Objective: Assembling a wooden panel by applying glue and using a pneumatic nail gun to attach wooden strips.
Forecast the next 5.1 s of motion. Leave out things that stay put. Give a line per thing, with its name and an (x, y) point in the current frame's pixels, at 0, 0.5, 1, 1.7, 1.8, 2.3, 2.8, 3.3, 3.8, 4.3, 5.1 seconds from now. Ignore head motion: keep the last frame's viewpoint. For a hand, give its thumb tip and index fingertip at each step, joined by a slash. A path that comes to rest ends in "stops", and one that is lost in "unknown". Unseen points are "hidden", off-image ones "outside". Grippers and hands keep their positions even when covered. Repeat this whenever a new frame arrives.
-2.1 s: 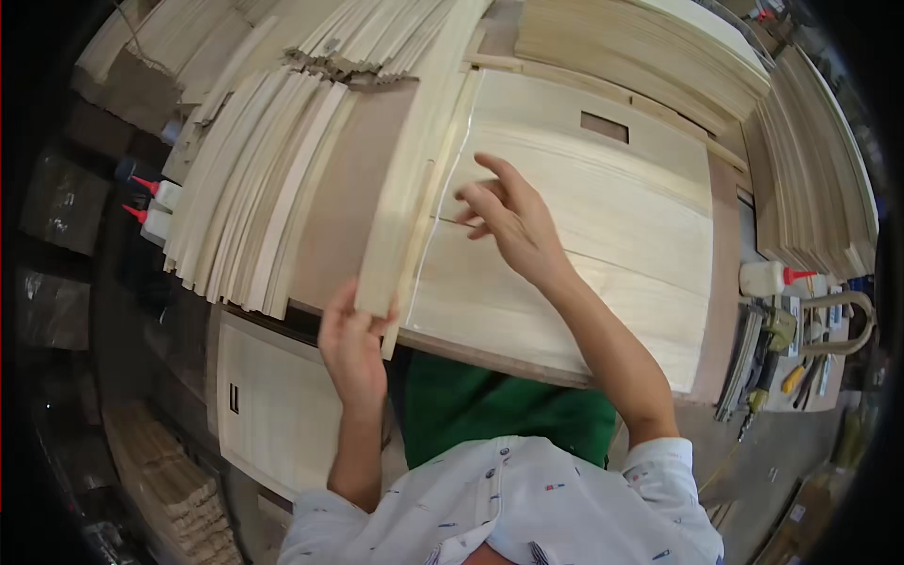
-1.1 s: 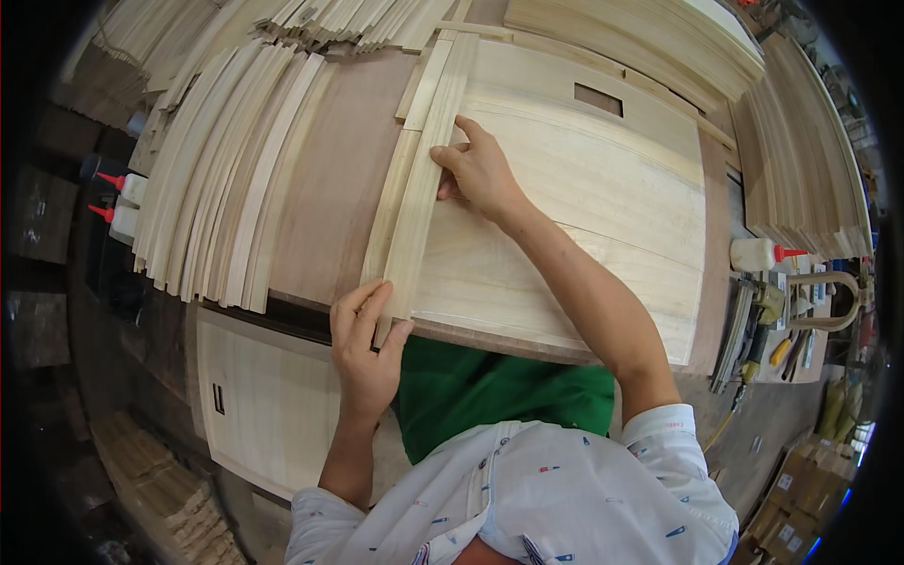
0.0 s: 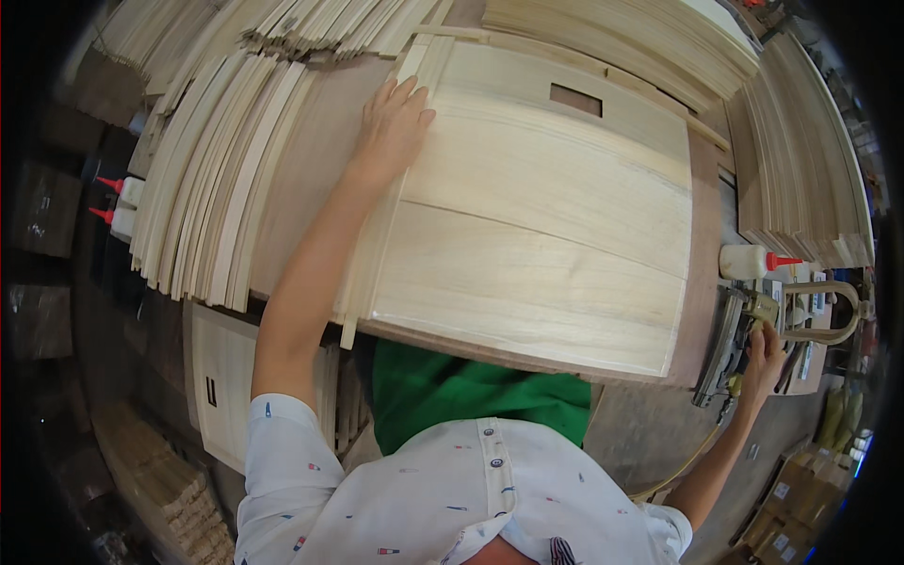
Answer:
pneumatic nail gun: (746, 332) (745, 334) (739, 322) (767, 296) (750, 233) (488, 17) (479, 28) (527, 60) (520, 285) (479, 303) (406, 316)
long pale wooden strip: (397, 186) (397, 191) (360, 167) (409, 186) (411, 189) (411, 187) (410, 189) (397, 197) (373, 202) (373, 209) (394, 196)
left hand: (427, 114)/(422, 90) (428, 110)/(428, 87) (391, 110)/(394, 90) (437, 111)/(432, 82) (436, 112)/(431, 83) (431, 113)/(424, 87) (430, 112)/(425, 86) (423, 113)/(416, 91) (366, 263)/(372, 230) (356, 299)/(366, 271) (417, 246)/(416, 190)
right hand: (760, 330)/(764, 321) (744, 341)/(752, 336) (742, 326)/(757, 325) (772, 306)/(773, 309) (756, 242)/(758, 250) (491, 10)/(509, 20) (484, 12)/(489, 17) (542, 54)/(561, 51) (544, 306)/(558, 292) (505, 324)/(527, 312) (451, 336)/(478, 314)

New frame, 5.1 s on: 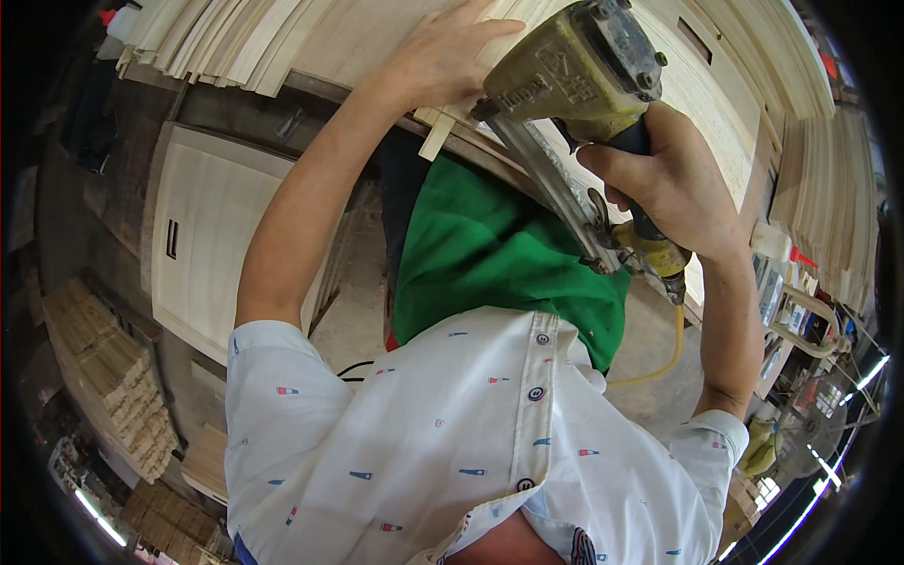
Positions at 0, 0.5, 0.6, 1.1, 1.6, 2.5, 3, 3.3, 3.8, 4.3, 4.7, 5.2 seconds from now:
pneumatic nail gun: (572, 106) (555, 104) (573, 110) (727, 119) (728, 115) (726, 136) (726, 136) (725, 143) (730, 150) (723, 31) outside outside
long pale wooden strip: (520, 17) (549, 3) (546, 9) (530, 10) (514, 23) (518, 18) (516, 18) (520, 18) (522, 15) (523, 4) stops
left hand: (532, 70)/(538, 24) (507, 78)/(514, 29) (501, 81)/(510, 23) (535, 23)/outside outside outside outside (532, 12)/outside (520, 19)/outside outside outside outside
right hand: (593, 154)/(607, 149) (572, 171)/(589, 135) (593, 177)/(601, 136) (727, 133)/(727, 140) (727, 132)/(727, 137) (731, 158)/(733, 161) (730, 157)/(733, 160) (729, 168)/(733, 175) (734, 178)/(736, 180) (730, 37)/(728, 44) outside outside

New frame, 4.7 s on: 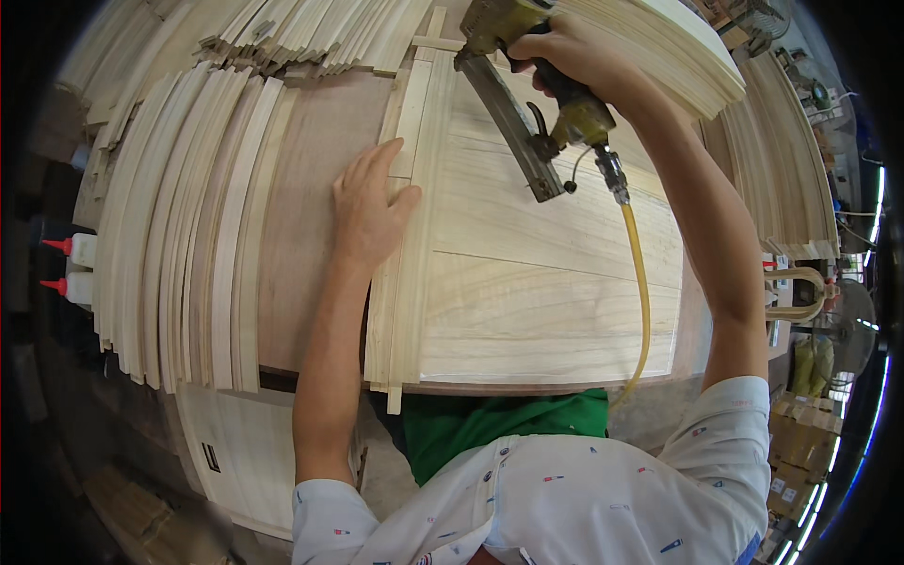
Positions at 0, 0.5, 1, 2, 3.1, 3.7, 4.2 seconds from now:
pneumatic nail gun: (520, 78) (512, 94) (510, 135) (499, 249) (718, 342) stops
pinkish thin wooden strip: (229, 219) (229, 219) (229, 219) (229, 219) (229, 219) (224, 213) (541, 148)
left hand: (409, 188)/(395, 142) (412, 187)/(399, 138) (414, 186)/(399, 137) (414, 172)/(401, 127) (335, 177)/(325, 154) (235, 208)/(223, 199) (523, 161)/(548, 133)
right hand: (512, 51)/(520, 59) (505, 57)/(509, 66) (513, 130)/(526, 135) (517, 281)/(528, 267) (720, 345)/(723, 343) (725, 339)/(724, 341) (720, 346)/(719, 349)

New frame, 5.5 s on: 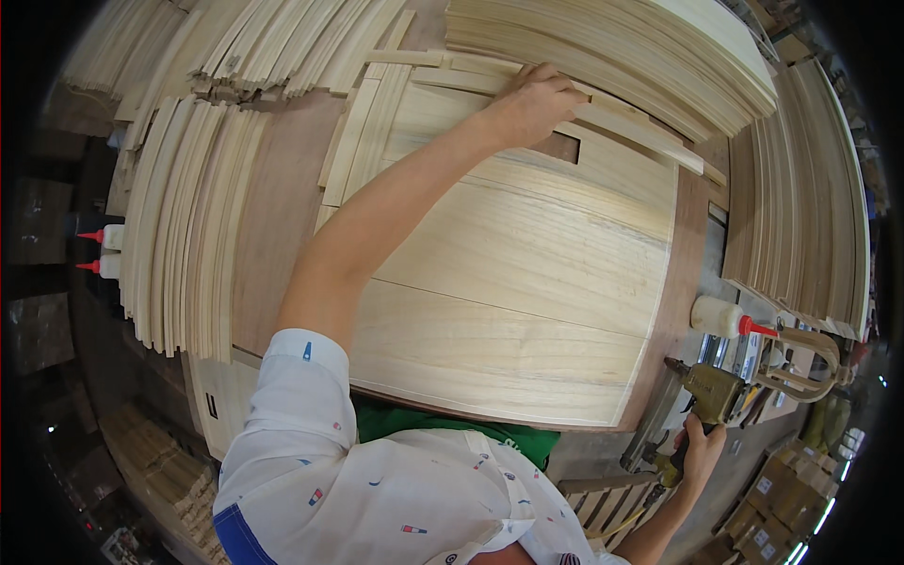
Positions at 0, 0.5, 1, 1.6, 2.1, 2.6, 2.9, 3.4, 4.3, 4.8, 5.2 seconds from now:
pneumatic nail gun: (695, 407) (696, 416) (691, 406) (724, 195) (716, 183) (709, 173) (576, 85) (478, 68) (655, 142) (645, 125) (646, 130)
pinkish thin wooden strip: (568, 107) (575, 110) (569, 105) (565, 106) (560, 104) (539, 100) (499, 94) (520, 101) stops
left hand: (569, 116)/(584, 102) (564, 111)/(574, 105) (544, 105)/(550, 95) (543, 105)/(547, 97) (548, 104)/(550, 97) (424, 105)/(421, 80) (425, 103)/(423, 79) (422, 100)/(426, 78) (381, 107)/(384, 91) (180, 228)/(175, 218) (181, 251)/(183, 231)
right hand: (694, 415)/(694, 416) (694, 420)/(692, 423) (687, 420)/(683, 431) (729, 196)/(725, 210) (715, 174)/(713, 187) (711, 171)/(710, 182) (575, 87)/(586, 95) (467, 53)/(481, 57) (662, 134)/(667, 144) (652, 116)/(659, 127) (644, 109)/(651, 123)

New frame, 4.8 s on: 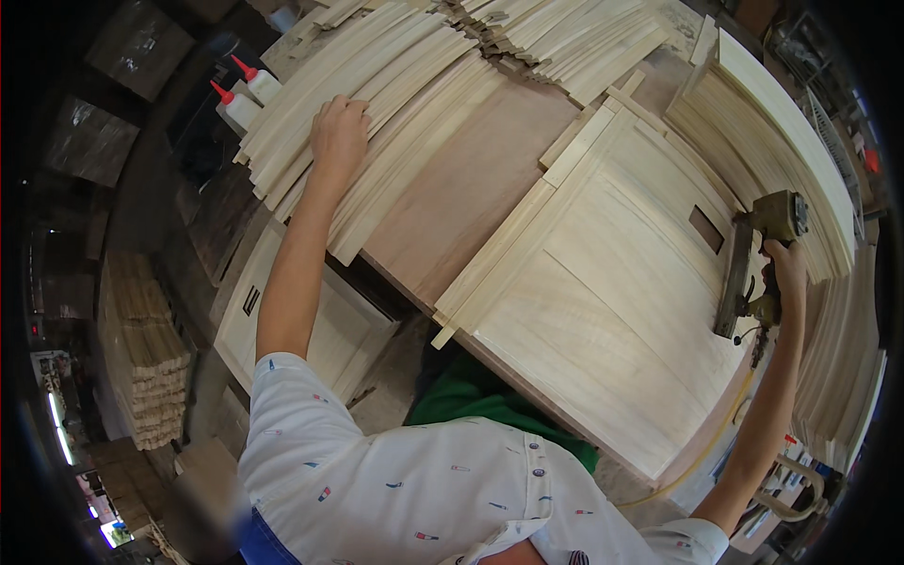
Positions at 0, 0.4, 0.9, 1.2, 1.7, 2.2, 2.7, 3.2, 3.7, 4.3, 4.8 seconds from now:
pneumatic nail gun: (763, 247) (763, 251) (799, 336) (757, 476) (722, 513) (704, 510) (677, 516) (674, 510) (674, 514) (668, 508) (660, 471)
pale thin wooden strip: (346, 120) (381, 138) (500, 328) (582, 383) (587, 377) (576, 383) (586, 393) (591, 395) (581, 371) (559, 359) (571, 388)
left hand: (365, 116)/(363, 105) (386, 130)/(391, 116) (531, 361)/(553, 346) (587, 414)/(597, 412) (582, 414)/(598, 409) (574, 403)/(598, 399) (570, 394)/(596, 392) (576, 404)/(609, 398) (631, 445)/(643, 444) (627, 442)/(639, 441) (473, 330)/(499, 313)
right hand: (770, 242)/(771, 253) (768, 235)/(767, 247) (819, 322)/(814, 323) (768, 481)/(765, 481) (722, 517)/(721, 517) (702, 524)/(702, 524) (668, 527)/(669, 528) (665, 523)/(666, 526) (665, 525)/(666, 529) (660, 521)/(663, 523) (653, 491)/(661, 489)

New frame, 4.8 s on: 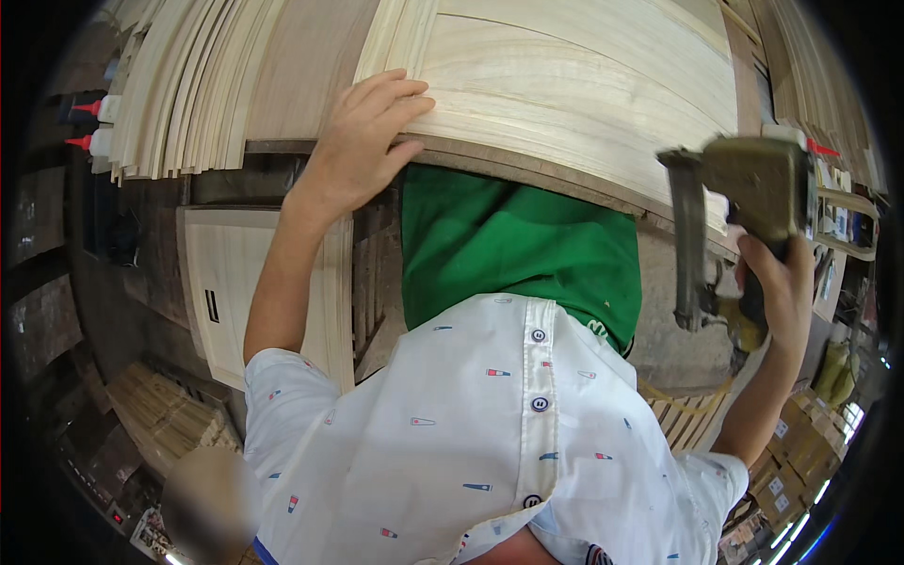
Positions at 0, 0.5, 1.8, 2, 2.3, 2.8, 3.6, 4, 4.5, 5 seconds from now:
pneumatic nail gun: (737, 212) (549, 99) (783, 241) (794, 238) (787, 234) (773, 241) (764, 233) (780, 215) stops
pale thin wooden strip: (572, 153) (597, 147) (583, 179) stops
long tan wooden strip: hidden hidden hidden hidden hidden hidden outside outside (678, 32) (749, 133)
left hand: (415, 144)/(431, 103) (419, 131)/(430, 107) (406, 138)/(419, 111) (287, 74)/(285, 54) (203, 55)/(197, 41) outside outside outside (654, 217)/(655, 205) (751, 129)/(759, 110)
right hand: (745, 239)/(750, 237) (562, 144)/(578, 127) (792, 247)/(792, 249) (805, 237)/(801, 246) (800, 233)/(794, 243) (784, 239)/(777, 247) (779, 240)/(782, 242) (725, 115)/(726, 91) (673, 139)/(708, 104) (736, 184)/(754, 170)

